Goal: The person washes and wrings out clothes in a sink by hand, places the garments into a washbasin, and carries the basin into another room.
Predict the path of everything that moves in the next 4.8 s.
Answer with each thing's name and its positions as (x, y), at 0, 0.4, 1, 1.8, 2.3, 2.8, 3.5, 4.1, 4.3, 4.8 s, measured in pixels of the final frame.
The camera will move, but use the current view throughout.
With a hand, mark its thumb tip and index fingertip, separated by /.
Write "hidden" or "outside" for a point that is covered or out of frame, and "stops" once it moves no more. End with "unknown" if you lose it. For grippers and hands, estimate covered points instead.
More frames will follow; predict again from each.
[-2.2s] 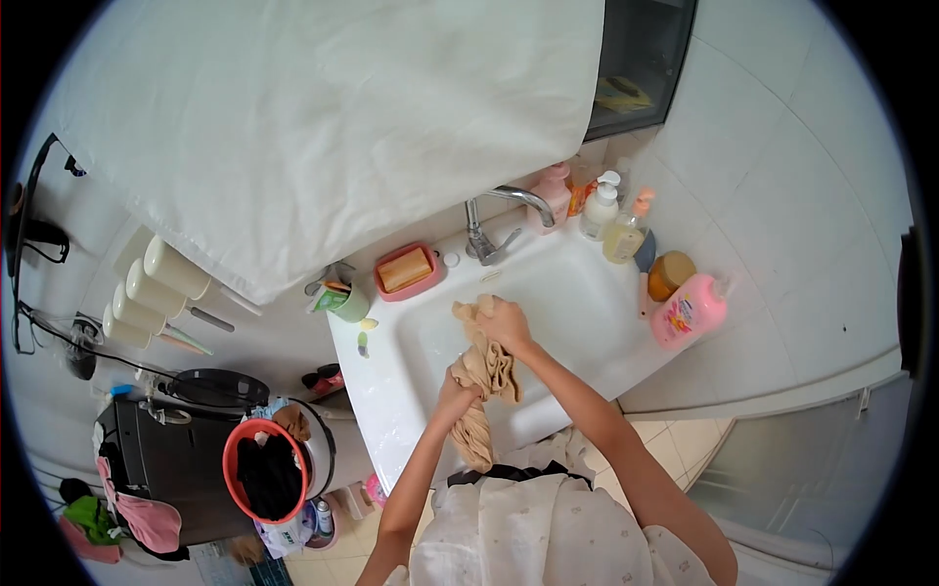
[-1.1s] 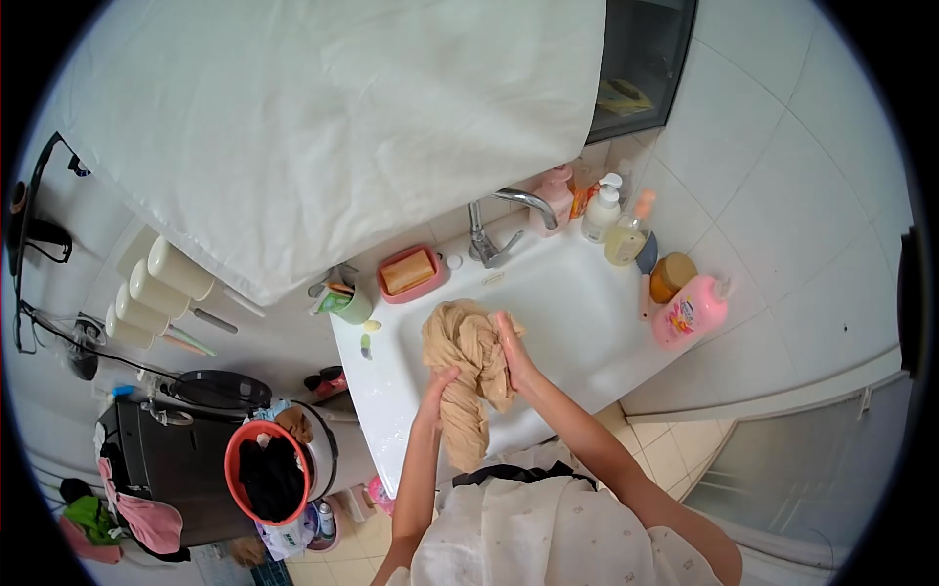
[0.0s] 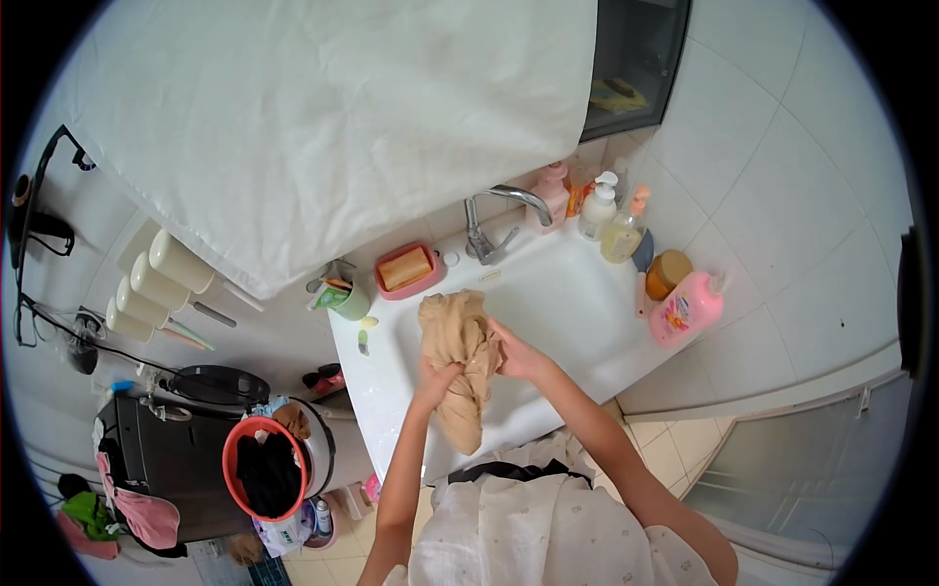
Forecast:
beige garment: (461, 360) (440, 361) (453, 372) (460, 375) (448, 359) (454, 360) (445, 365) (443, 359) (451, 354) (460, 359)
left hand: (459, 365)/(444, 331) (413, 369)/(437, 351) (435, 379)/(456, 374) (442, 385)/(461, 375) (437, 373)/(441, 354) (453, 390)/(444, 350) (432, 404)/(427, 357) (426, 401)/(421, 358) (434, 398)/(424, 355) (450, 402)/(445, 354)
right hand: (490, 325)/(469, 327) (509, 305)/(475, 315) (473, 324)/(479, 308) (499, 332)/(500, 319) (524, 310)/(498, 315) (508, 363)/(513, 308) (520, 368)/(513, 322) (533, 326)/(527, 314) (538, 334)/(532, 309) (521, 329)/(522, 321)

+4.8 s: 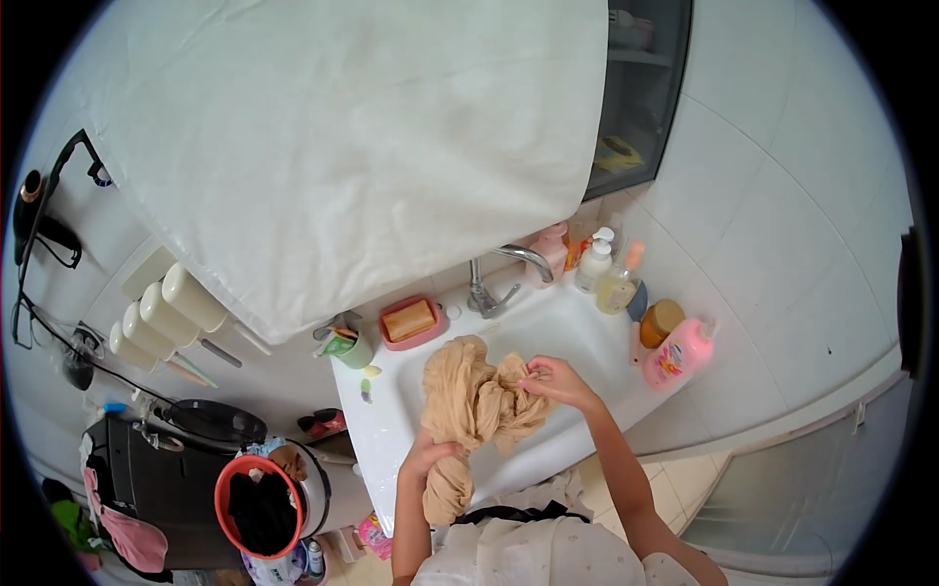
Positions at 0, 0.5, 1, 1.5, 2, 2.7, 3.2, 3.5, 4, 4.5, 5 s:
beige garment: (467, 409) (441, 402) (433, 409) (449, 411) (445, 411) (481, 408) (484, 401) (458, 398) (491, 401) (494, 408) (482, 407)
left hand: (459, 450)/(452, 404) (417, 449)/(412, 410) (421, 442)/(414, 403) (426, 452)/(442, 416) (403, 446)/(437, 398) (444, 440)/(479, 417) (448, 449)/(460, 422) (428, 421)/(450, 400) (458, 404)/(499, 398) (494, 437)/(490, 415) (456, 414)/(481, 412)
right hand: (525, 380)/(525, 373) (579, 336)/(570, 335) (503, 427)/(511, 359) (510, 374)/(524, 339) (494, 385)/(521, 326) (552, 354)/(524, 341) (544, 352)/(518, 341) (525, 362)/(498, 356) (519, 361)/(503, 347) (502, 367)/(508, 350) (554, 358)/(512, 357)

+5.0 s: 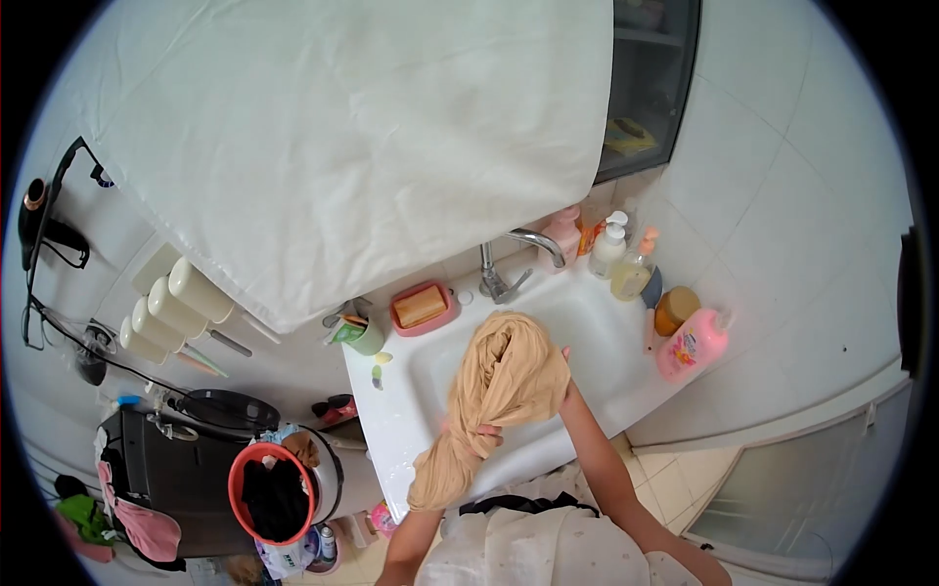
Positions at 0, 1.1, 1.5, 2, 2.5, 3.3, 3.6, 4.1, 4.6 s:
beige garment: (491, 396) (473, 414) (478, 408) (475, 420) (480, 435) (475, 413) (478, 412) (474, 423) (467, 413)
left hand: (465, 402)/(490, 400) (472, 421)/(486, 426) (484, 413)/(495, 407) (465, 428)/(482, 420) (474, 421)/(475, 427) (450, 418)/(459, 403) (444, 405)/(471, 407) (461, 396)/(480, 392) (453, 400)/(470, 394)
right hand: (566, 346)/(523, 344) (487, 357)/(490, 358) (499, 370)/(492, 348) (480, 356)/(485, 360) (470, 376)/(477, 372) (489, 338)/(491, 340) (507, 336)/(496, 334) (476, 391)/(482, 351) (505, 358)/(501, 357)

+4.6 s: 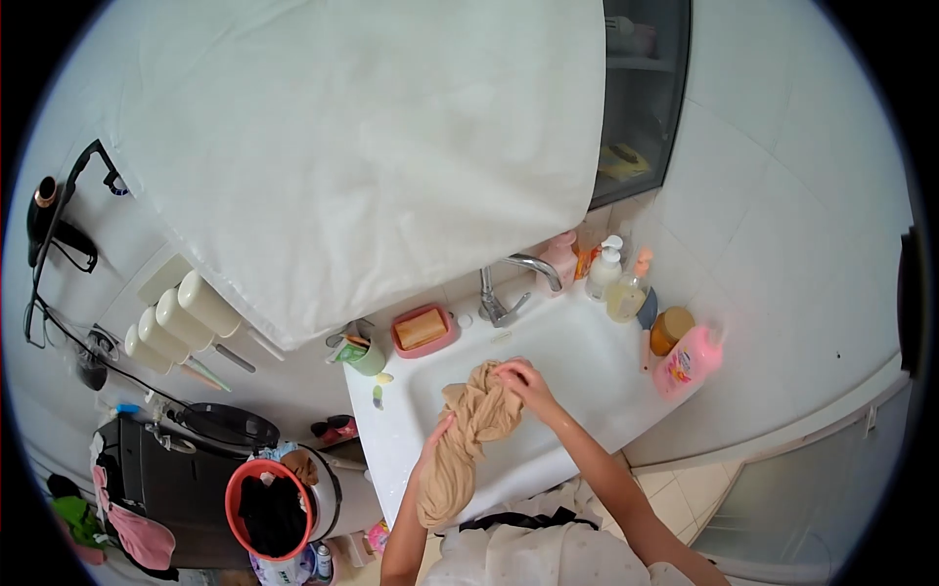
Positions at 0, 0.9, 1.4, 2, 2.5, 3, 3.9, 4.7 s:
beige garment: (467, 431) (469, 408) (488, 426) (491, 431) (485, 422) stops
left hand: (453, 418)/(470, 413) (441, 417)/(471, 412) (467, 418)/(503, 418) (486, 417)/(515, 419) (474, 416)/(502, 416) (463, 448)/(493, 445) (475, 429)/(504, 428) (462, 463)/(492, 458)
right hand: (504, 378)/(500, 377) (539, 395)/(499, 389) (529, 359)/(511, 355) (511, 369)/(516, 367) (538, 373)/(532, 364) (558, 368)/(516, 366) (535, 377)/(511, 375) (537, 366)/(507, 357)

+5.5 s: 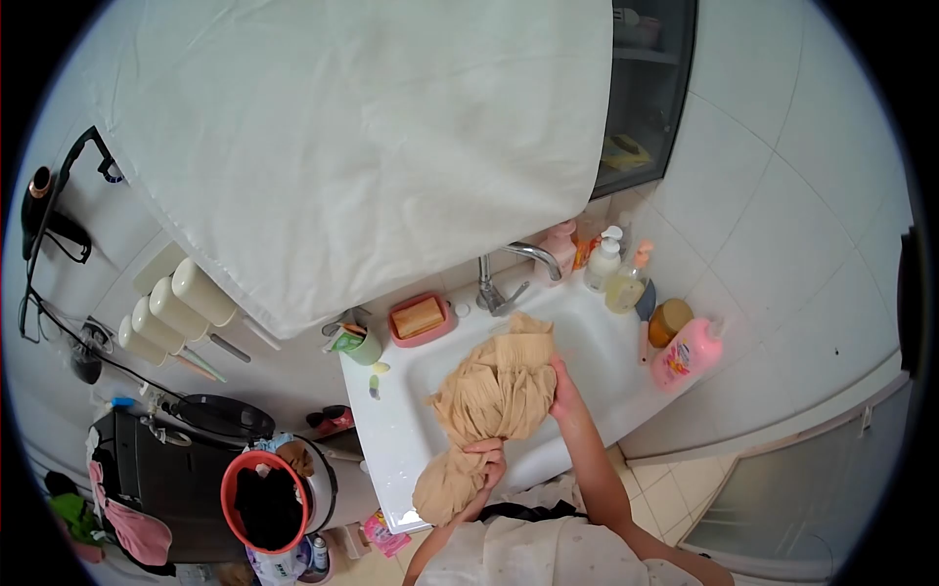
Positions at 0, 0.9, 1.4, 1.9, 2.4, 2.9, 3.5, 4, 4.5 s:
beige garment: (491, 410) (494, 421) (486, 437) (485, 417) (484, 416) (485, 417) (491, 428) stops
left hand: (456, 463)/(485, 457) (497, 429)/(507, 431) (499, 440)/(498, 433) (474, 428)/(492, 429) (464, 425)/(495, 418) (471, 424)/(496, 423) (492, 440)/(502, 424) (480, 423)/(504, 425) (484, 427)/(506, 426)
right hand: (560, 348)/(525, 348) (518, 369)/(528, 349) (504, 380)/(506, 369) (509, 350)/(509, 334) (509, 348)/(505, 333) (510, 351)/(503, 338) (503, 366)/(506, 351) (517, 352)/(511, 342) (518, 358)/(515, 347)

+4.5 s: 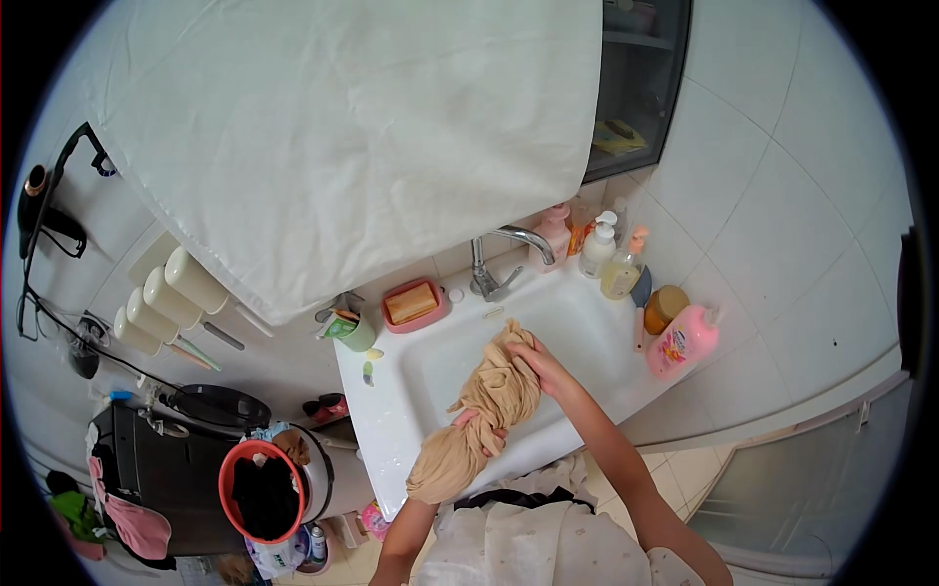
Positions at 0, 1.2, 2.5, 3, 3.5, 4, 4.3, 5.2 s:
beige garment: (484, 412) (482, 410) (460, 420) (464, 433) (472, 415) (437, 385) (418, 382) (443, 366)
left hand: (477, 413)/(499, 412) (461, 465)/(480, 454) (453, 431)/(467, 421) (462, 420)/(478, 415) (476, 401)/(472, 398) (438, 396)/(408, 381) (440, 397)/(393, 400) (459, 380)/(413, 375)
right hand: (511, 343)/(508, 332) (527, 334)/(512, 320) (473, 392)/(478, 332) (472, 382)/(468, 367) (491, 360)/(496, 355) (514, 407)/(514, 386) (494, 397)/(497, 379) (499, 434)/(502, 383)

